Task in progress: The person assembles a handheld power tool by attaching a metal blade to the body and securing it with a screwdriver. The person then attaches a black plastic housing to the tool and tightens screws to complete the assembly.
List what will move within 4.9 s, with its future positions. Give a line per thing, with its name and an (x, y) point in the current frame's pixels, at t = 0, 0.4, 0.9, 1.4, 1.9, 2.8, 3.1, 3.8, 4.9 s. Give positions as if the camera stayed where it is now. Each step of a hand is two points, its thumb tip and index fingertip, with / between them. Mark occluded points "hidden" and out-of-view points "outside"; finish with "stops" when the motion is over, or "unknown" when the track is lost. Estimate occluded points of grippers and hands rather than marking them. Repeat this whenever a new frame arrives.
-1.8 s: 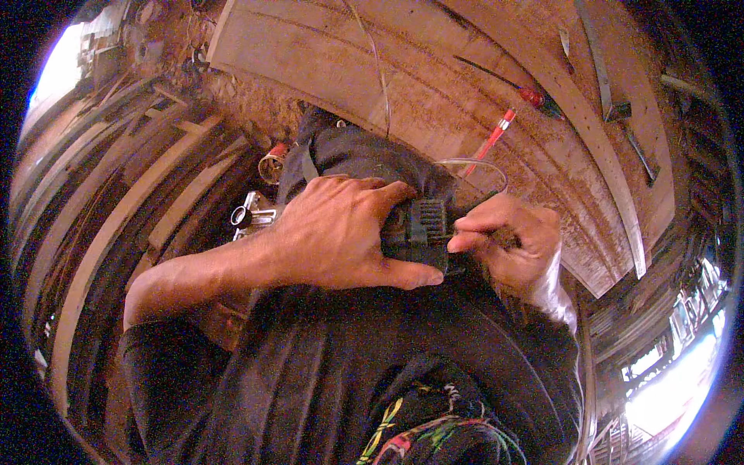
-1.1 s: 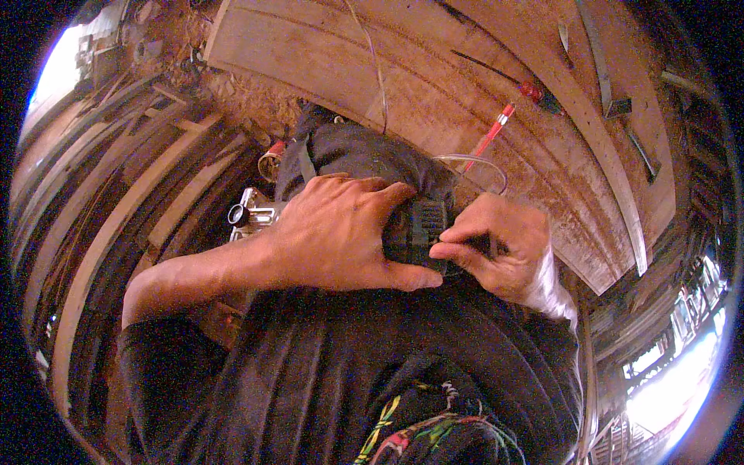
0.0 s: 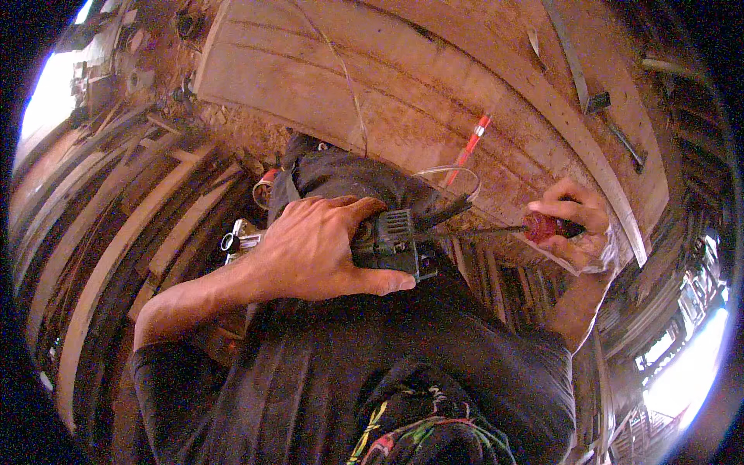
screwdriver with red and black handle: (515, 229) (521, 231) (523, 250) (521, 230) (523, 219) (524, 229) (525, 218) (526, 239) (513, 246)
right hand: (537, 255)/(533, 205) (546, 257)/(547, 210) (561, 273)/(574, 218) (576, 246)/(588, 200) (597, 212)/(593, 189) (583, 234)/(583, 192) (580, 221)/(590, 169) (578, 249)/(582, 197) (557, 270)/(575, 214)

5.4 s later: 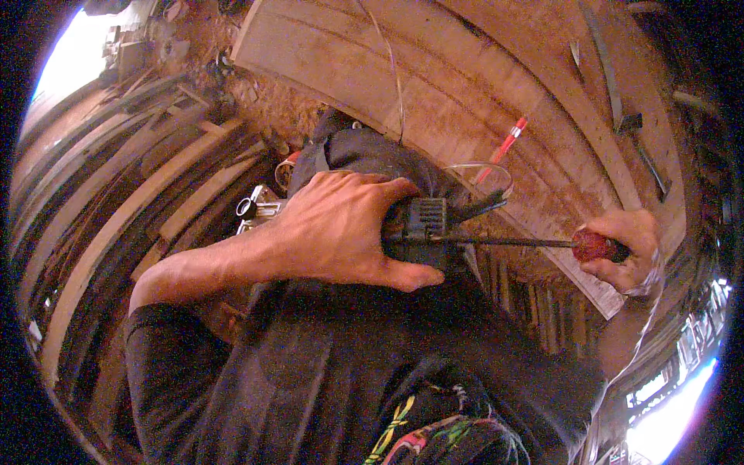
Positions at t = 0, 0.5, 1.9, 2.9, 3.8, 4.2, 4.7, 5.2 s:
dark teal electric trim router: (401, 229) (402, 233) (346, 169) (333, 158) (332, 144) (339, 160) (345, 199) (348, 203)
screwdriver with red and black handle: (546, 243) (545, 249) (457, 93) (384, 71) (391, 28) (388, 67) (414, 136) (417, 139)
left hand: (421, 287)/(401, 187) (424, 288)/(402, 190) (357, 84)/(399, 143) (346, 77)/(385, 135) (341, 77)/(384, 121) (339, 88)/(382, 132) (388, 164)/(393, 175) (393, 175)/(386, 154)
right hand: (581, 283)/(590, 234) (583, 283)/(583, 238) (454, 121)/(460, 105) (406, 118)/(423, 109) (397, 80)/(404, 81) (410, 115)/(422, 108) (431, 176)/(445, 170) (428, 183)/(446, 180)

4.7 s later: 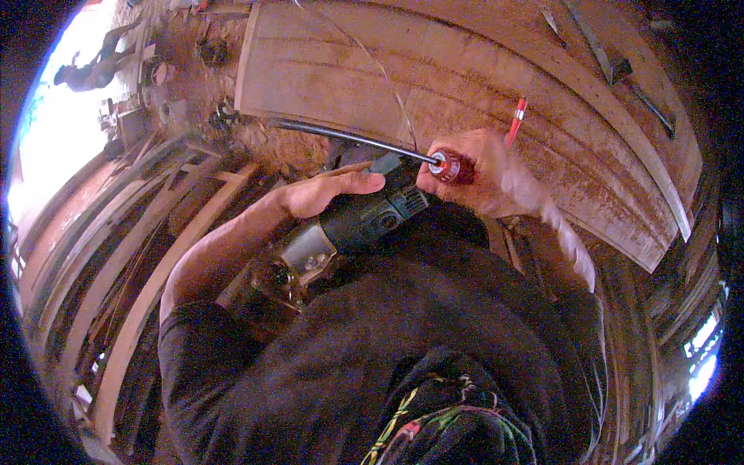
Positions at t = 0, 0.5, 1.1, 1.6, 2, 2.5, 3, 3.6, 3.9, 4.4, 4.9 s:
dark teal electric trim router: (349, 223) (353, 227) (343, 238) (339, 242) (339, 243) (343, 241) (357, 234) (367, 216) (380, 210) (387, 210) (383, 217)
screwdriver with red and black handle: (395, 149) (398, 152) (501, 164) (533, 215) (528, 217) (531, 201) (529, 183) (530, 171) (532, 173) (533, 168) (533, 177)
small metal screw: hidden hidden hidden (409, 221) (408, 223) (408, 223) (416, 217) (417, 202) (433, 192) (442, 194) (440, 207)
left hand: (380, 181)/(392, 189) (386, 192)/(381, 170) (384, 234)/(393, 192) (382, 247)/(395, 199) (380, 248)/(391, 195) (385, 246)/(401, 200) (402, 229)/(410, 186) (407, 181)/(407, 179) (423, 161)/(427, 185) (435, 165)/(431, 183) (430, 178)/(426, 185)
right hand: (421, 184)/(435, 175) (417, 193)/(437, 185) (534, 212)/(532, 165) (575, 238)/(561, 198) (572, 235)/(554, 202) (582, 223)/(581, 175) (595, 152)/(582, 139) (583, 159)/(580, 126) (585, 159)/(573, 143) (586, 167)/(581, 126) (576, 181)/(580, 134)

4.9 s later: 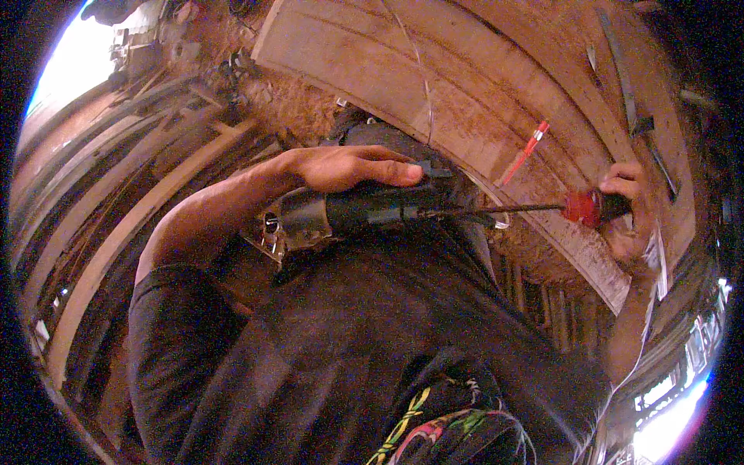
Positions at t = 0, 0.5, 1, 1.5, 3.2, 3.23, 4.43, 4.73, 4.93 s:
dark teal electric trim router: (355, 209) (349, 210) (351, 207) (351, 208) (355, 219) (355, 216) (336, 192) (350, 206) (352, 216)
screwdriver with red and black handle: (538, 207) (536, 211) (531, 212) (528, 228) (531, 236) (529, 237) (481, 36) (492, 38) (506, 39)
left hand: (419, 177)/(413, 184) (411, 175)/(407, 180) (427, 177)/(419, 192) (419, 175)/(418, 188) (422, 187)/(408, 182) (422, 188)/(408, 182) (356, 236)/(334, 173) (375, 249)/(345, 181) (368, 257)/(344, 189)
right hand: (587, 226)/(603, 175) (582, 236)/(601, 184) (574, 234)/(589, 189) (571, 261)/(579, 209) (570, 266)/(575, 221) (571, 268)/(571, 226) (494, 55)/(498, 39) (502, 55)/(511, 51) (506, 61)/(517, 60)

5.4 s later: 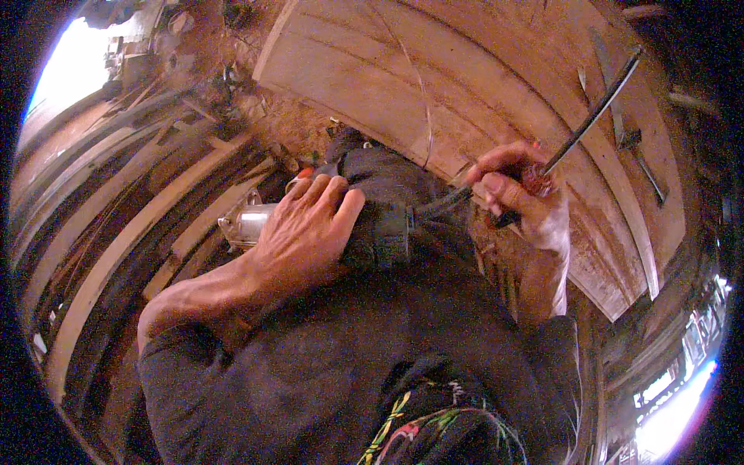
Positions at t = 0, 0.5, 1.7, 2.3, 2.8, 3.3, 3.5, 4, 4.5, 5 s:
dark teal electric trim router: (363, 236) (379, 222) (380, 219) (378, 229) (370, 228) (373, 222) (371, 224) (362, 232) (363, 230) (361, 236)
screwdriver with red and black handle: (565, 150) (441, 226) (409, 214) (409, 199) (400, 185) (585, 126) (545, 221) (525, 231) (523, 225) (520, 231)
small metal screw: hidden (418, 187) (419, 193) hidden hidden (400, 196) (400, 197) hidden hidden hidden
left hand: (344, 236)/(350, 198) (359, 213)/(366, 190) (358, 208)/(367, 183) (359, 209)/(369, 187) (357, 214)/(367, 194) (350, 216)/(366, 182) (355, 218)/(393, 165) (345, 228)/(401, 178) (345, 223)/(401, 177) (342, 227)/(402, 188)
right hand: (483, 176)/(481, 159) (444, 207)/(447, 196) (436, 197)/(441, 186) (425, 215)/(438, 195) (409, 212)/(429, 196) (565, 199)/(582, 150) (581, 256)/(582, 218) (570, 260)/(561, 228) (564, 252)/(557, 221) (563, 270)/(557, 215)

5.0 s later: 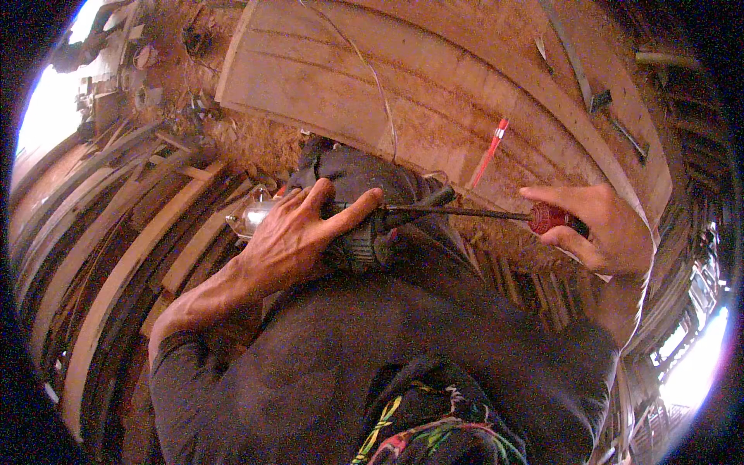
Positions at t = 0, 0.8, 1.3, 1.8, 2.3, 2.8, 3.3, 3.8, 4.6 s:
dark teal electric trim router: (348, 244) (351, 243) (354, 234) (356, 232) (357, 236) (357, 236) (358, 239) (354, 239) (340, 221)
screwdriver with red and black handle: (500, 214) (514, 210) (515, 180) (510, 185) (508, 201) (509, 202) (507, 205) (502, 194) (506, 173)
small metal screw: hidden (387, 207) (377, 198) (375, 198) (374, 199) (375, 199) (375, 201) (374, 200) hidden
left hand: (328, 239)/(380, 192) (334, 235)/(379, 187) (337, 222)/(348, 189) (338, 224)/(345, 196) (336, 229)/(345, 200) (338, 224)/(344, 200) (338, 226)/(342, 203) (333, 229)/(347, 194) (344, 253)/(351, 170)
right hand: (548, 243)/(533, 192) (575, 239)/(581, 179) (583, 199)/(598, 150) (583, 200)/(593, 157) (586, 218)/(590, 179) (582, 216)/(587, 181) (572, 226)/(590, 165) (566, 224)/(577, 166) (553, 207)/(564, 155)

